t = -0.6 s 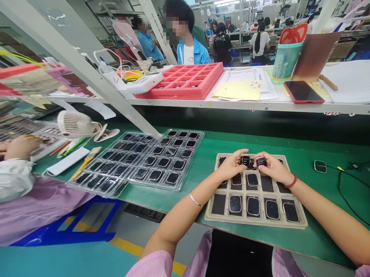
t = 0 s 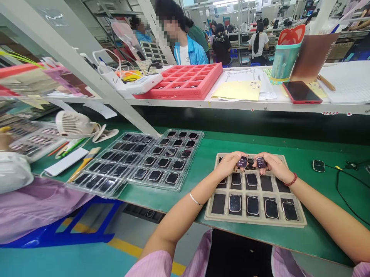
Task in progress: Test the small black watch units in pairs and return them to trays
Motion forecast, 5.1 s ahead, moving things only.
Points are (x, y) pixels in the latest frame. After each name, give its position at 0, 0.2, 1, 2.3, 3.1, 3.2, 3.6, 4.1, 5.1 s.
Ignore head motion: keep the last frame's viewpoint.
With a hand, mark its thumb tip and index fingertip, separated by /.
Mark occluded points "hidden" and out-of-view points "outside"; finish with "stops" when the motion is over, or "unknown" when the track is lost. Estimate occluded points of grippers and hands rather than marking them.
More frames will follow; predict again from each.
left hand: (243, 154)/(248, 157) (248, 164)/(248, 154) (248, 162)/(248, 158) (246, 164)/(248, 154) (243, 163)/(247, 155) (242, 164)/(248, 155) (243, 164)/(248, 155) (244, 162)/(247, 155) (247, 160)/(247, 159)
right hand: (262, 156)/(255, 159) (258, 165)/(254, 154) (258, 162)/(252, 159) (258, 167)/(251, 157) (259, 166)/(252, 157) (259, 166)/(252, 157) (258, 167)/(252, 157) (258, 164)/(252, 157) (259, 160)/(252, 158)

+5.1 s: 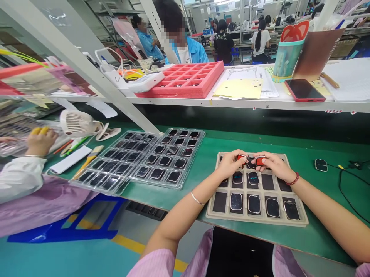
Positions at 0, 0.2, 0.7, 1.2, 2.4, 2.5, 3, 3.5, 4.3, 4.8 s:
small black watch unit: (242, 158) (242, 160) (244, 156) (244, 156) (244, 157) (243, 158) (242, 155) (241, 155) (241, 151) (236, 146)
small black watch unit: (261, 162) (260, 162) (262, 163) (262, 160) (263, 162) (263, 162) (261, 161) (259, 160) (265, 153) (271, 146)
left hand: (248, 158)/(248, 158) (247, 156)/(248, 158) (244, 154)/(248, 151) (247, 160)/(249, 149) (248, 162)/(250, 154) (248, 163)/(250, 153) (245, 162)/(247, 150) (246, 161)/(248, 150) (247, 161)/(245, 145) (230, 141)/(245, 149)
right hand: (260, 159)/(253, 157) (260, 159)/(254, 160) (259, 162)/(255, 162) (258, 166)/(255, 159) (259, 165)/(257, 164) (259, 166)/(256, 164) (260, 167)/(254, 156) (260, 167)/(252, 157) (263, 161)/(260, 145) (277, 142)/(263, 150)

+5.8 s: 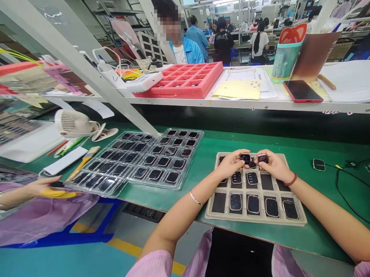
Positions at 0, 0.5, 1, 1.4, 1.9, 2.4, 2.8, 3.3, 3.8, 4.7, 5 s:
small black watch unit: (245, 158) (245, 160) (244, 160) (244, 161) (245, 161) (245, 160) (245, 160) (248, 167) outside (244, 165) (248, 172)
small black watch unit: (263, 159) (263, 160) (262, 160) (262, 160) (263, 161) (262, 161) (263, 161) (264, 163) (263, 158) (280, 189) (271, 174)
left hand: (248, 163)/(251, 152) (248, 163)/(251, 152) (249, 163)/(251, 154) (248, 166)/(251, 155) (247, 166)/(251, 155) (247, 165)/(251, 155) (247, 166)/(251, 155) (242, 173)/(258, 162) unknown
right hand: (259, 165)/(257, 157) (259, 164)/(257, 157) (259, 165)/(256, 157) (259, 165)/(256, 157) (262, 159)/(256, 156) (259, 164)/(256, 157) (260, 166)/(256, 158) (260, 167)/(257, 160) (269, 152)/(258, 147) (296, 193)/(268, 175) (270, 175)/(262, 165)

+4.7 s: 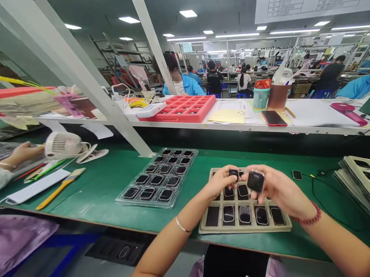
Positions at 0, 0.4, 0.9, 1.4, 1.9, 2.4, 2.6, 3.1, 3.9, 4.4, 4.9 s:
small black watch unit: (234, 175) (237, 180) (234, 176) (231, 171) (233, 170) (233, 169) (236, 167) (239, 170) (238, 170) (234, 170) (238, 177)
small black watch unit: (256, 181) (255, 180) (252, 175) (249, 172) (247, 169) (247, 169) (246, 166) (245, 170) (244, 172) (247, 171) (260, 176)
right hand: (263, 180)/(249, 174) (255, 180)/(249, 173) unknown

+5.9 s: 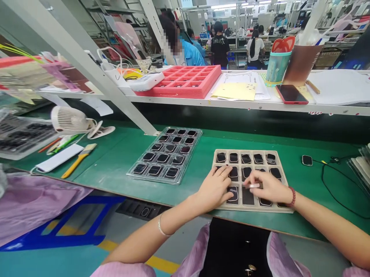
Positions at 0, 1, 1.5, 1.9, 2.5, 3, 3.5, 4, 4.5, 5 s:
small black watch unit: (233, 194) (236, 151) (236, 150) (237, 150) (237, 147) (238, 147) (239, 149) stops
small black watch unit: (254, 185) (250, 150) (250, 148) (251, 149) (251, 148) (253, 149) (250, 150) (251, 149) (252, 152) (253, 152)
left hand: (234, 197)/(231, 188) (237, 146)/(241, 143) (237, 146)/(240, 143) (240, 153)/(241, 145) (236, 144)/(242, 145) (236, 146)/(241, 144) (238, 148)/(241, 142) (240, 151)/(242, 144) (241, 151)/(243, 149) (240, 158)/(243, 147)
right hand: (253, 188)/(254, 185) (252, 149)/(246, 143) (253, 149)/(248, 143) (254, 149)/(248, 143) (255, 149)/(249, 143) (255, 149)/(249, 143) (253, 151)/(248, 145) (253, 148)/(248, 143) (252, 150)/(247, 148) (251, 157)/(247, 148)

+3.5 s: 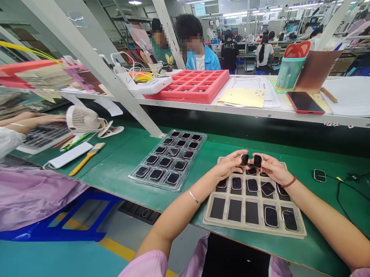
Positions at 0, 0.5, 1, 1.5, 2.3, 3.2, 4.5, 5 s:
left hand: (244, 159)/(248, 152) (246, 162)/(249, 154) (247, 162)/(249, 159) (245, 169)/(249, 157) (247, 162)/(250, 158) (245, 167)/(249, 156) (246, 167)/(249, 160) (246, 166)/(248, 159)

